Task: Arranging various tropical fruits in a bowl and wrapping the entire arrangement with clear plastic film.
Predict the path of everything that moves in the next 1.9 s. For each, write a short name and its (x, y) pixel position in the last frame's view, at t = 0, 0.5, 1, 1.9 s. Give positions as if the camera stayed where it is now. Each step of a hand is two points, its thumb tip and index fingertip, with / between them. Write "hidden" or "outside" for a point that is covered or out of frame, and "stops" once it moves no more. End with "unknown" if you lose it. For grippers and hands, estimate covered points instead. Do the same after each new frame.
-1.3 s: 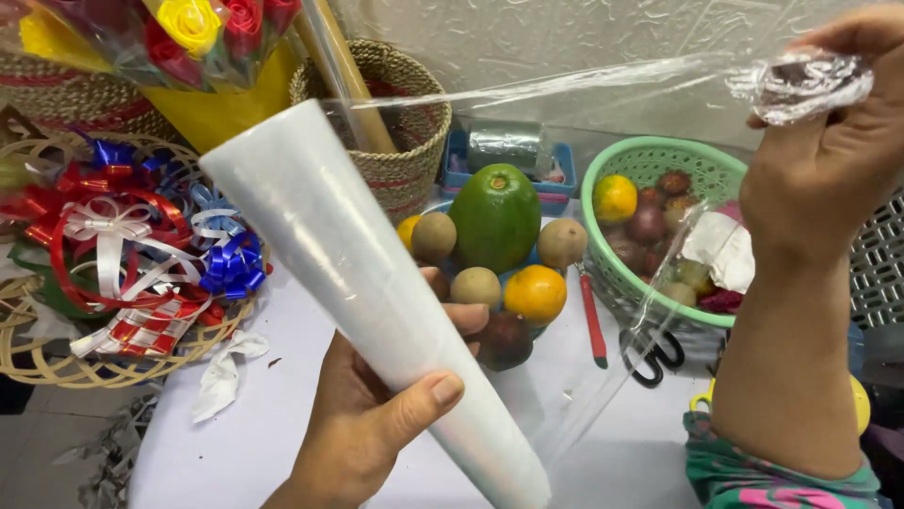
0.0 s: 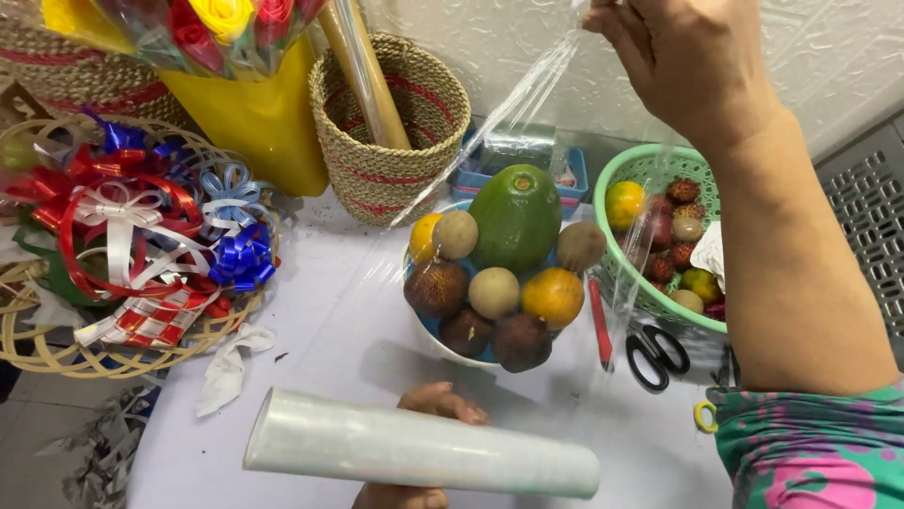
roll of clear plastic film: (421, 445) (435, 446) (441, 441) (444, 433)
left hand: (436, 498)/(442, 389) (436, 483)/(443, 411) (434, 478)/(444, 418) (445, 458)/(446, 398)

